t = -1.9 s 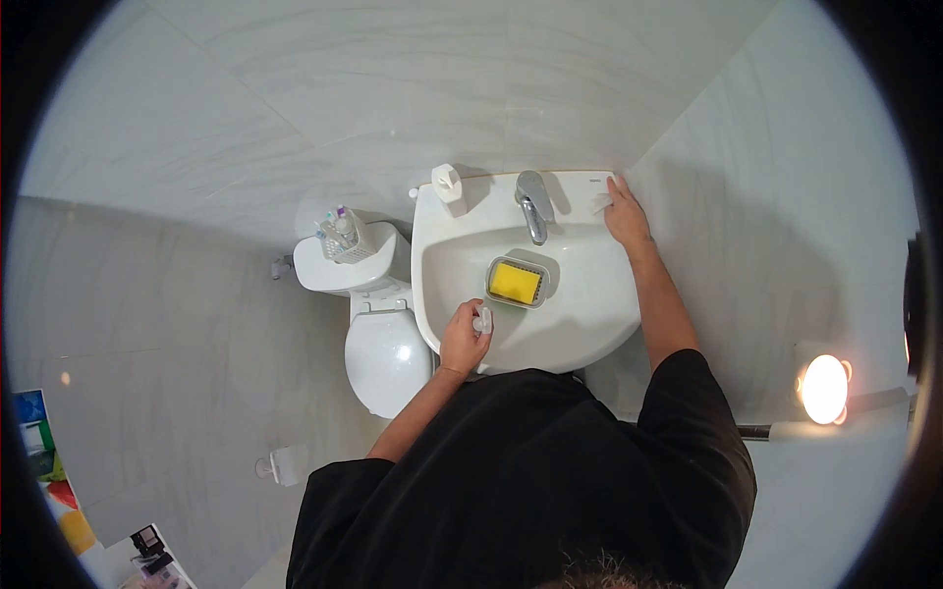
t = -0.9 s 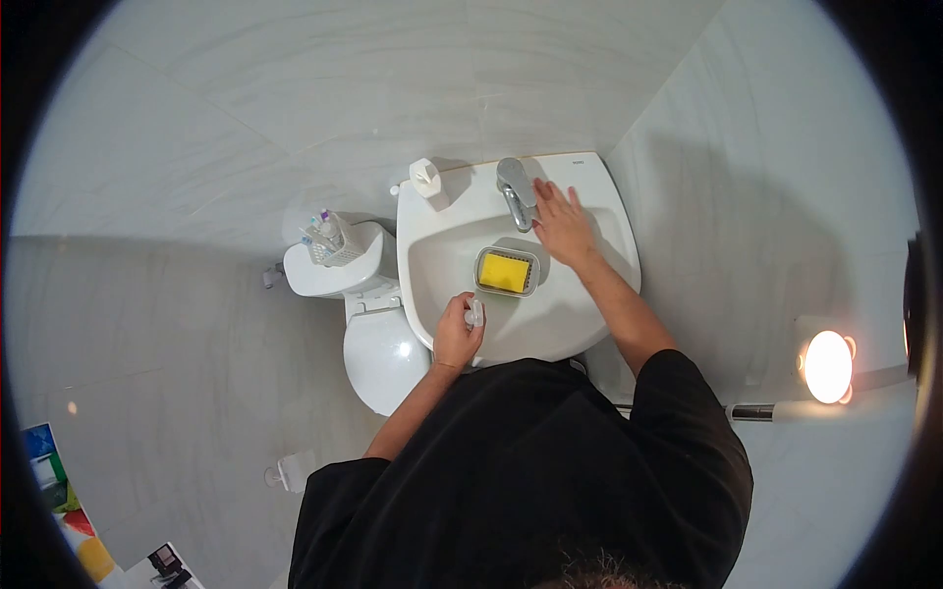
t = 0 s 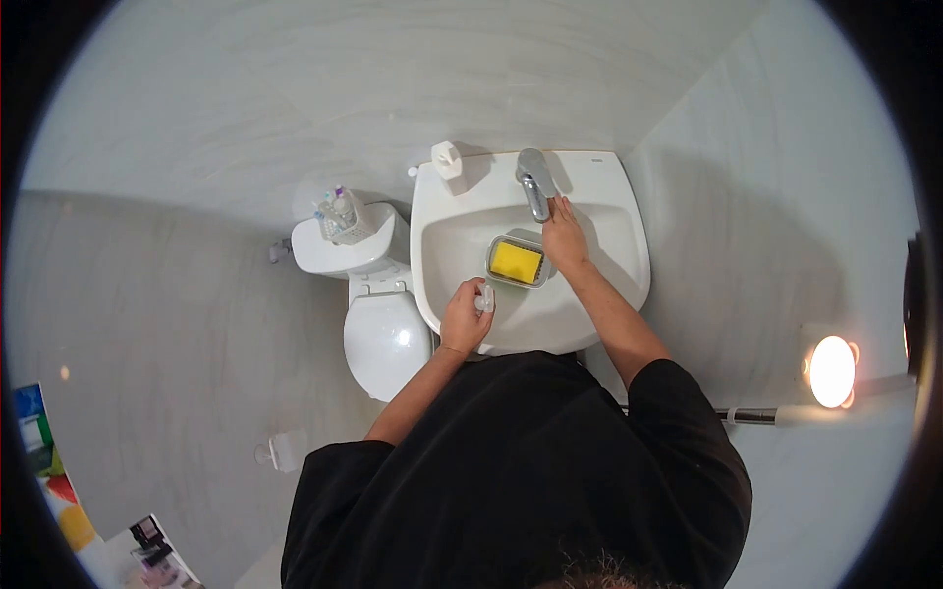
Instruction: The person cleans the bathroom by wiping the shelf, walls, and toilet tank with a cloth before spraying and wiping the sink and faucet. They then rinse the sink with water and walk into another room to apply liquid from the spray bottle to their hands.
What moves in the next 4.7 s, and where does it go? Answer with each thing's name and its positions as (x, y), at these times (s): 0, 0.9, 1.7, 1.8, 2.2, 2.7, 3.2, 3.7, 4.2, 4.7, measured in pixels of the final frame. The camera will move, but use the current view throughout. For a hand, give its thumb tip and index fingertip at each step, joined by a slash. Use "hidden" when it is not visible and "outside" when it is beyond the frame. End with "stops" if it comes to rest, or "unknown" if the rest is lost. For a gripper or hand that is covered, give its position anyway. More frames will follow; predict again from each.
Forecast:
small white wiping cloth: hidden hidden hidden hidden (553, 203) (582, 206) (611, 210) (638, 215) (574, 302) (554, 313)
right hand: (549, 221)/(543, 194) (484, 231)/(471, 204) (466, 235)/(445, 220) (477, 232)/(454, 214) (563, 222)/(554, 196) (552, 196)/(548, 163) (591, 206)/(583, 166) (624, 245)/(637, 219) (579, 307)/(584, 284) (563, 310)/(549, 297)

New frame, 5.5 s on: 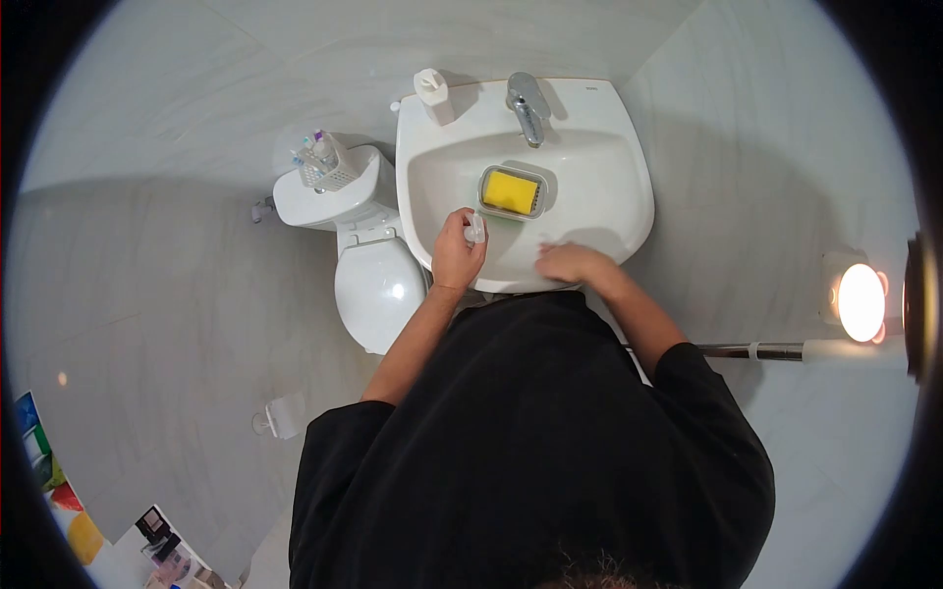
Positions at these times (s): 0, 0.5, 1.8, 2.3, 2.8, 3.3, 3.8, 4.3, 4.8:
small white wiping cloth: (542, 249) (512, 258) hidden hidden hidden (587, 171) (511, 147) (423, 162) (540, 234)
small clear spray bottle: (474, 228) (475, 229) (477, 230) (477, 229) (476, 227) (477, 228) (455, 229) (348, 299) (381, 318)
holder with yellow sponge: (511, 191) (511, 191) (541, 186) (627, 109) (615, 90) stops
left hand: (482, 224)/(470, 212) (484, 221)/(470, 212) (485, 226)/(473, 213) (484, 228)/(471, 213) (482, 229)/(471, 214) (482, 229)/(471, 214) (466, 218)/(454, 208) (359, 282)/(350, 280) (388, 313)/(377, 318)
right hand: (545, 274)/(547, 265) (519, 271)/(517, 263) (539, 219)/(568, 175) (606, 133)/(657, 127) (592, 103)/(648, 110) (594, 167)/(597, 163) (513, 146)/(516, 143) (417, 170)/(426, 170) (548, 236)/(551, 231)

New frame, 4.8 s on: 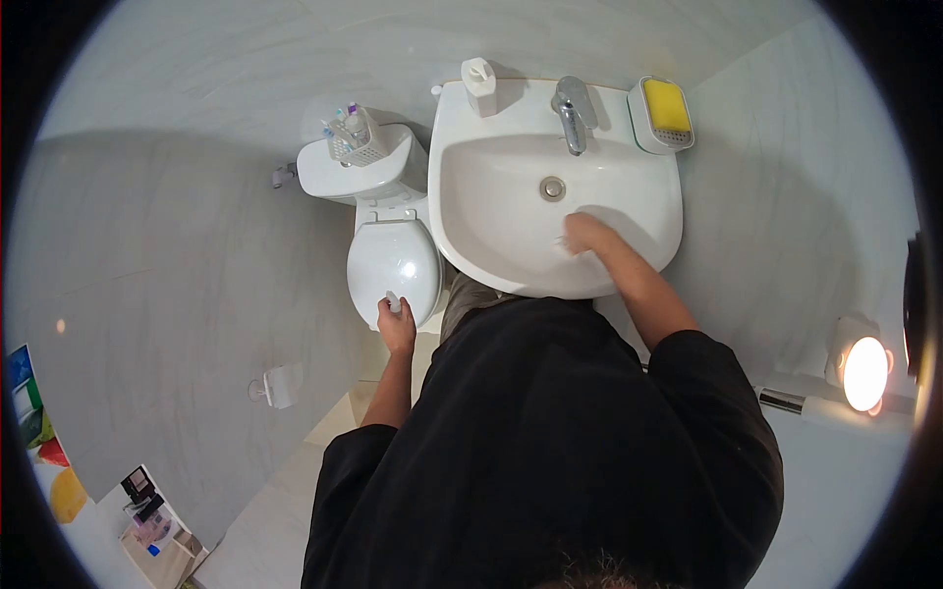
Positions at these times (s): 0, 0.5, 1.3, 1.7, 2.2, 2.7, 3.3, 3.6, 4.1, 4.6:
small white wiping cloth: (564, 240) (511, 238) (542, 193) (543, 195) (479, 196) (509, 167) hidden hidden hidden hidden
white soap pump bottle: (479, 82) (479, 82) (479, 82) (479, 82) (479, 82) (479, 82) (480, 83) (487, 100) (616, 166) (619, 99)
right hand: (572, 243)/(575, 238) (523, 240)/(522, 236) (546, 200)/(548, 199) (539, 205)/(542, 202) (483, 202)/(484, 201) (507, 173)/(514, 167) (475, 106)/(507, 82) (479, 120)/(504, 100) (598, 176)/(621, 163) (605, 109)/(635, 103)

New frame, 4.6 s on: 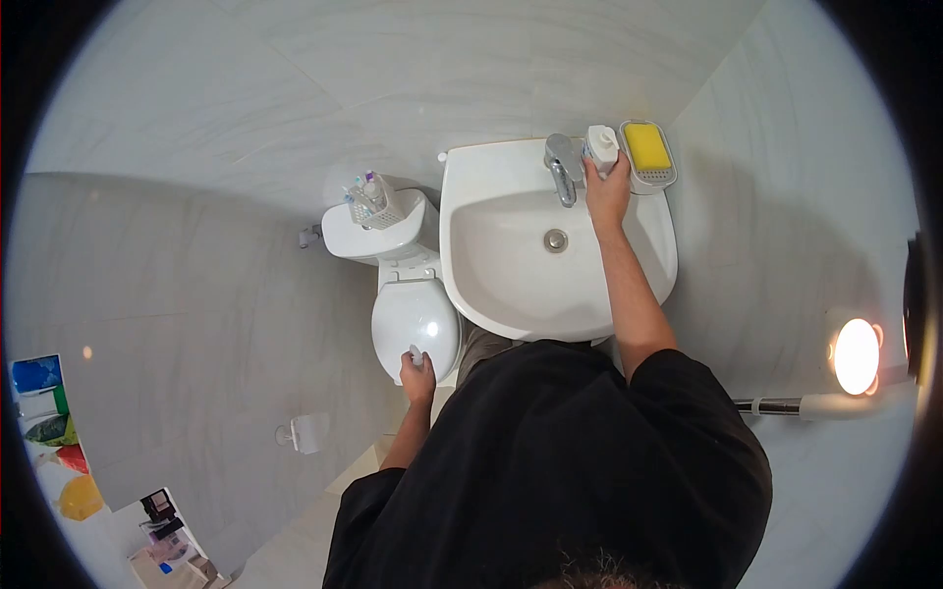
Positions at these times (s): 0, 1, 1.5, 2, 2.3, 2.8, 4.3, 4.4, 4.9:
small white wiping cloth: hidden (382, 238) (371, 244) (485, 217) (492, 198) (524, 246) (517, 227) (500, 229) (504, 254)
small clear spray bottle: (417, 355) (365, 370) (355, 363) (370, 296) (372, 295) (369, 311) (409, 371) (412, 381) (414, 387)
white basket of toothbrushes and toiletries: (373, 202) (371, 200) (359, 198) (487, 161) (496, 146) stops
left hand: (425, 353)/(412, 353) (372, 365)/(364, 369) (362, 362)/(353, 364) (376, 295)/(368, 294) (378, 297)/(370, 295) (375, 310)/(365, 308) (418, 369)/(406, 369) (422, 378)/(410, 379) (423, 383)/(411, 384)
right hand: (590, 161)/(617, 150) (372, 214)/(381, 216) (369, 210)/(369, 211) (492, 181)/(483, 181) (500, 162)/(494, 163) (534, 232)/(538, 222) (520, 261)/(513, 234) (503, 263)/(495, 234) (499, 285)/(505, 257)

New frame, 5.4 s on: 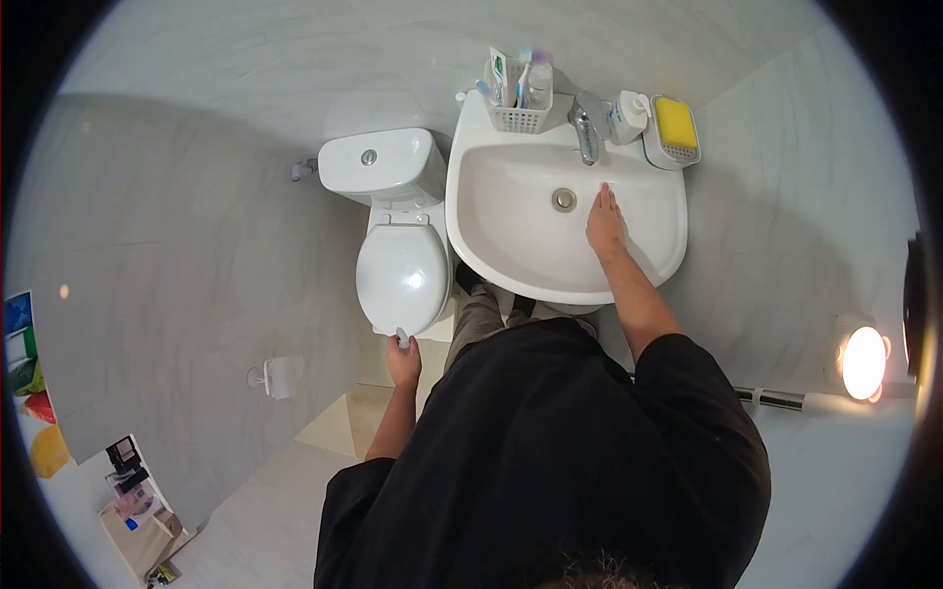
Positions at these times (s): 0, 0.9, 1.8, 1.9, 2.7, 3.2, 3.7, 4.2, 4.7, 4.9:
small white wiping cloth: (609, 187) (616, 202) (577, 209) (582, 204) (605, 194) (577, 190) (580, 193) (583, 195) (587, 198) hidden
right hand: (601, 211)/(602, 192) (624, 200)/(620, 197) (571, 225)/(569, 218) (580, 213)/(579, 210) (606, 194)/(604, 189) (580, 180)/(577, 174) (571, 165)/(578, 182) (573, 162)/(578, 173) (588, 186)/(584, 180) (587, 187)/(583, 193)

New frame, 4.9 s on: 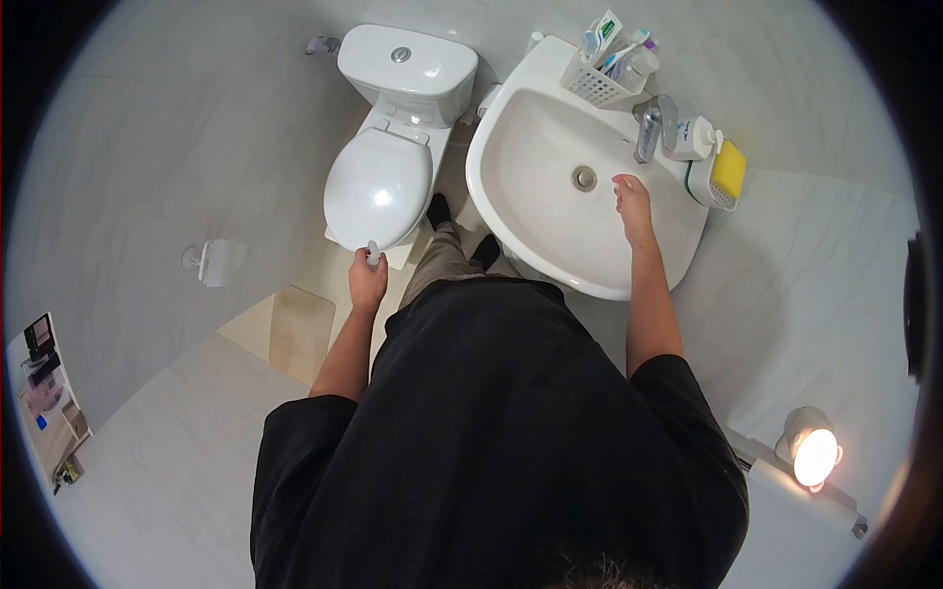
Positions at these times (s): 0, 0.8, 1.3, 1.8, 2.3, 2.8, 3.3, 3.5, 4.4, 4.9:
small white wiping cloth: hidden hidden hidden hidden (649, 189) (678, 163) (615, 177) (608, 174) (609, 176) (640, 200)
right hand: (619, 179)/(611, 183) (623, 153)/(629, 174) (623, 158)/(624, 180) (618, 186)/(612, 181) (658, 183)/(656, 170) (686, 149)/(673, 134) (621, 174)/(617, 160) (615, 168)/(608, 156) (616, 152)/(611, 158) (649, 170)/(648, 191)

